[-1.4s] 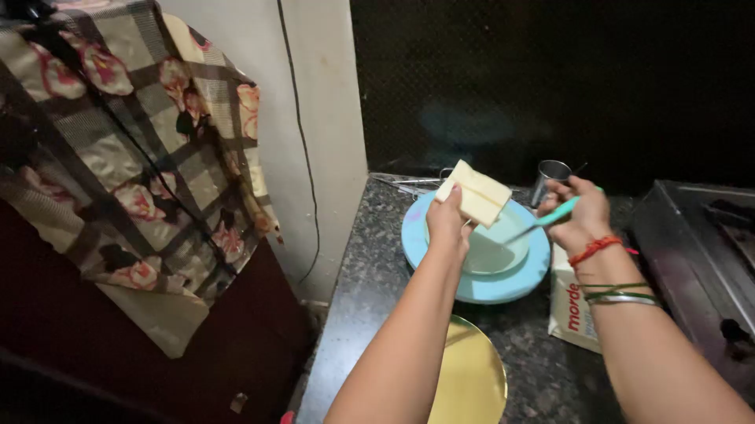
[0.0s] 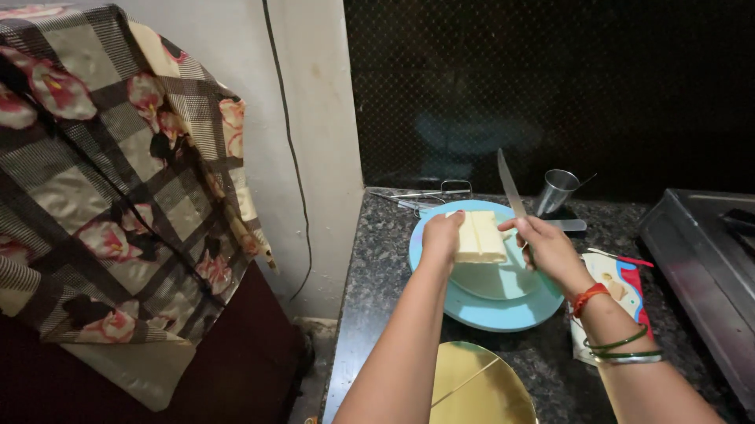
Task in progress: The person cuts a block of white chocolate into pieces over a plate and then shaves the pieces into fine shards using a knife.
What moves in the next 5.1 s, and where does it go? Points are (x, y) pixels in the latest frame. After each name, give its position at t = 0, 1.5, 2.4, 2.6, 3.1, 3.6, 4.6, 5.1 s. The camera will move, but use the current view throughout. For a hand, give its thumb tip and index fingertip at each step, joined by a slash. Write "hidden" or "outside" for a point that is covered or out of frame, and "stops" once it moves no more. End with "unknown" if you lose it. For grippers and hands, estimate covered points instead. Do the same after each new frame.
white chocolate block: (478, 237) (453, 232) (467, 228) (472, 230) (470, 230) (464, 222) (435, 217) (459, 218)
knife with teal handle: (518, 210) (487, 215) (493, 198) (497, 199) (482, 200) (475, 198) (490, 211) (482, 201)
left hand: (462, 211)/(464, 219) (443, 207)/(458, 215) (451, 218)/(462, 218) (459, 219)/(470, 219) (456, 222)/(467, 217) (446, 206)/(454, 205) (419, 200)/(408, 198) (447, 201)/(458, 202)
right hand: (518, 222)/(502, 228) (494, 224)/(486, 206) (475, 220)/(501, 176) (478, 218)/(502, 179) (471, 218)/(485, 189) (472, 217)/(477, 196) (485, 218)/(486, 200) (472, 220)/(488, 182)

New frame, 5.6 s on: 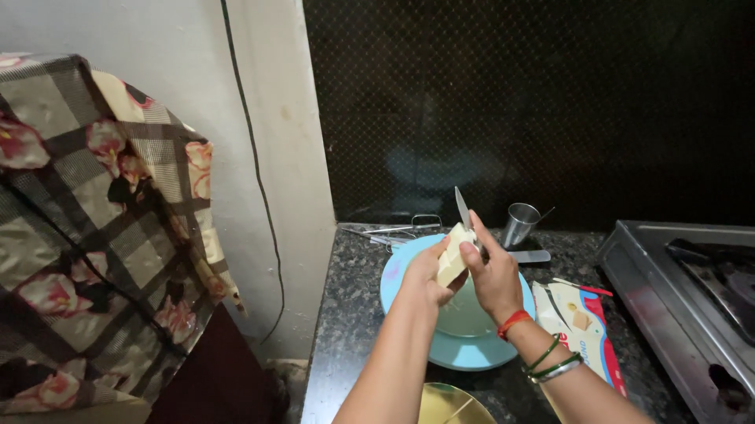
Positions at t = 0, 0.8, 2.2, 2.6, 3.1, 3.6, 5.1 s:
white chocolate block: (454, 254) (438, 269) (431, 272) (431, 263) (426, 259) (405, 254) (410, 233)
knife with teal handle: (470, 227) (459, 255) (452, 253) (451, 240) (438, 239) (437, 239) (469, 195)
left hand: (446, 237)/(456, 239) (434, 247)/(423, 250) (418, 253)/(430, 254) (417, 242)/(428, 241) (409, 243)/(414, 245) (393, 238)/(374, 246) (398, 216)/(376, 218)
right hand: (463, 243)/(473, 212) (455, 268)/(456, 241) (454, 272)/(452, 239) (448, 259)/(448, 227) (443, 256)/(440, 231) (447, 243)/(435, 227) (467, 215)/(465, 198)

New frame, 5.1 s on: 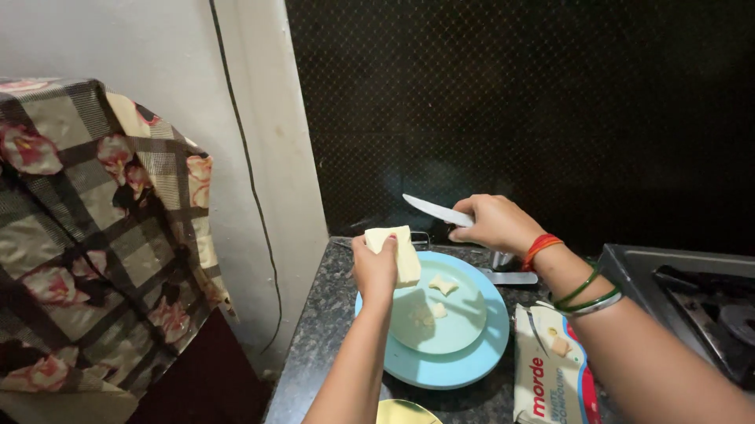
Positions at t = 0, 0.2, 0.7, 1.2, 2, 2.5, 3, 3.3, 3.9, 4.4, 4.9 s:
white chocolate block: (398, 253) (404, 256) (409, 270) (415, 290) (546, 335) (552, 328) (554, 327) (545, 334) stops
knife with teal handle: (458, 218) (460, 220) (457, 258) (462, 258) (568, 277) (564, 281) (558, 278) (532, 270) (455, 276) (465, 278) (456, 270)
small white chocolate piece: (442, 285) (442, 285) (444, 288) (454, 273) (555, 285) (551, 291) (544, 287) (518, 280) (448, 276) stops
left hand: (391, 236)/(370, 237) (392, 236)/(379, 241) (390, 249)/(385, 255) (398, 269)/(392, 272) (538, 318)/(523, 317) (556, 329)/(505, 303) (568, 336)/(540, 315) (527, 311)/(523, 300) (439, 268)/(449, 282) (452, 275)/(446, 284) (452, 272)/(447, 277)
right hand: (455, 237)/(454, 221) (453, 246)/(448, 234) (449, 286)/(458, 273) (450, 284)/(461, 272) (559, 289)/(566, 286) (558, 295)/(562, 301) (551, 291)/(554, 292) (530, 286)/(524, 284) (462, 266)/(453, 282) (467, 273)/(457, 263) (465, 272)/(449, 271)

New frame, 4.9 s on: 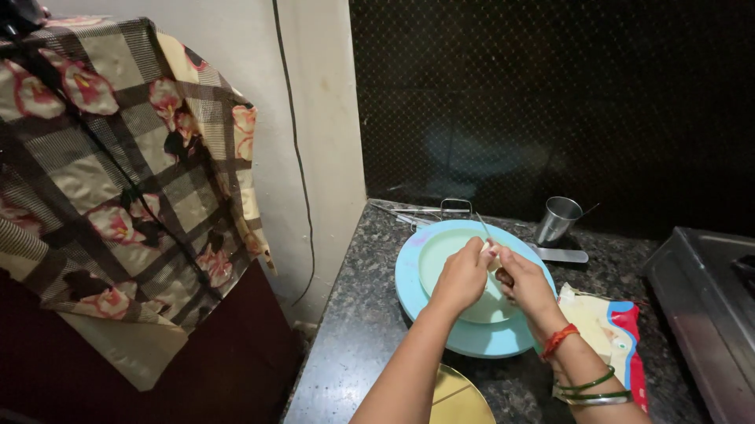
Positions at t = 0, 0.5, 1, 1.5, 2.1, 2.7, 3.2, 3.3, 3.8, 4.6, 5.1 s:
knife with teal handle: (493, 247) (496, 246) (490, 248) (489, 249) (485, 247) (486, 249) (490, 247) (488, 249) (487, 258) (478, 245) (478, 271)
small white chocolate piece: (490, 254) (490, 260) (488, 253) (488, 253) (488, 259) (486, 248) (490, 253) (489, 251) (452, 236) (440, 262) (451, 259)
left hand: (491, 249)/(484, 254) (488, 251)/(481, 261) (488, 247)/(482, 250) (487, 255)/(481, 254) (482, 246)/(479, 260) (485, 247)/(478, 248) (485, 258)/(485, 252) (488, 255)/(481, 254) (455, 234)/(448, 243) (437, 250)/(440, 252) (432, 264)/(435, 258)
right hand: (504, 250)/(485, 248) (503, 249)/(485, 242) (503, 248)/(484, 253) (501, 256)/(486, 266) (497, 248)/(482, 239) (498, 257)/(483, 262) (497, 254)/(481, 255) (498, 251)/(486, 263) (492, 262)/(478, 254) (475, 243)/(478, 246) (475, 296)/(483, 280)

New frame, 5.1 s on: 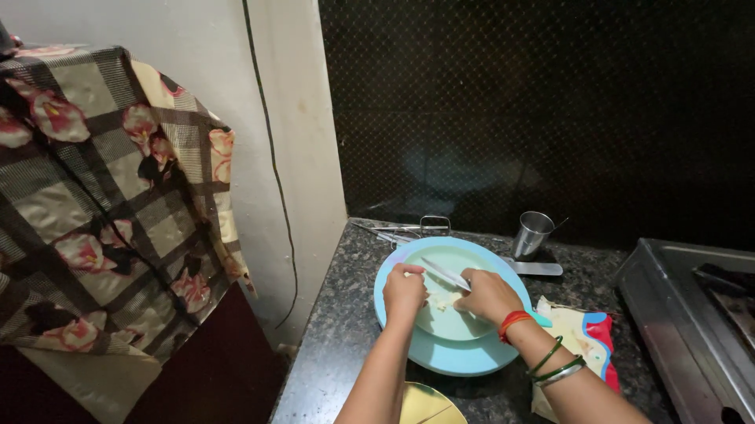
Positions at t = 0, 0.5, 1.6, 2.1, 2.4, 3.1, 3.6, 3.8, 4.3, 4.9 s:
knife with teal handle: (460, 281) (469, 250) (463, 252) (457, 251) (459, 250) (459, 249) (460, 255) (457, 252) (456, 251) (451, 245)
small white chocolate piece: (434, 271) (445, 268) (462, 263) (463, 255) (464, 256) (463, 256) (461, 264) (459, 267) hidden hidden
left hand: (416, 276)/(419, 271) (440, 257)/(449, 273) (460, 259)/(463, 262) (459, 255)/(461, 253) (461, 255)/(461, 263) (460, 254)/(458, 259) (454, 257)/(461, 269) (456, 261)/(465, 275) (461, 266)/(463, 278) (457, 256)/(458, 272)
right hand: (458, 307)/(466, 290) (449, 268)/(452, 268) (472, 261)/(453, 260) (471, 255)/(455, 268) (472, 254)/(456, 268) (472, 254)/(456, 261) (470, 254)/(456, 246) (468, 257)/(459, 244) (466, 262)/(454, 246) (458, 256)/(454, 236)

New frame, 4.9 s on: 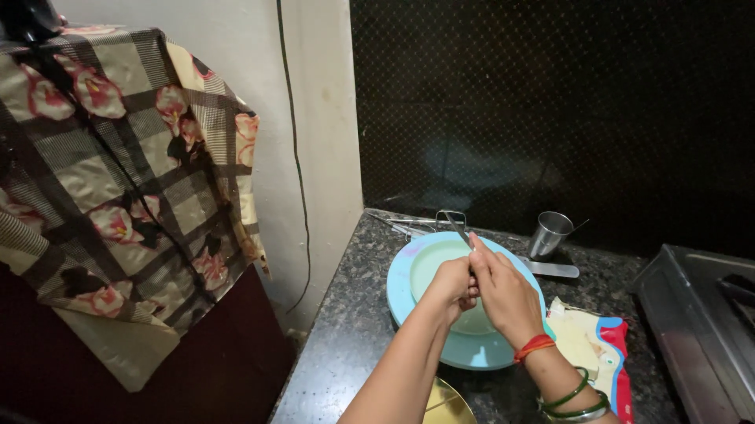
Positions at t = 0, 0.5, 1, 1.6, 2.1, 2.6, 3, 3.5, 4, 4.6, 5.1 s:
knife with teal handle: (470, 244) (464, 247) (470, 250) (483, 258) (469, 248) (483, 246) (477, 250) (479, 246) stops
small white chocolate piece: hidden hidden (461, 268) (463, 262) (475, 266) (480, 267) (482, 271) (479, 281) (479, 286) hidden hidden
left hand: (473, 256)/(473, 272) (470, 256)/(470, 272) (450, 253)/(460, 267) (462, 252)/(464, 272) (473, 253)/(469, 279) (475, 261)/(476, 272) (479, 260)/(485, 275) (480, 250)/(487, 276) (484, 250)/(487, 276) (490, 250)/(501, 271) (489, 251)/(497, 272)
right hand: (476, 256)/(472, 235) (474, 255)/(466, 240) (478, 259)/(469, 243) (490, 273)/(495, 256) (474, 266)/(471, 248) (487, 260)/(477, 254) (490, 255)/(472, 266) (488, 254)/(475, 246) (493, 254)/(482, 242) (498, 250)/(488, 238) (499, 252)/(478, 247)

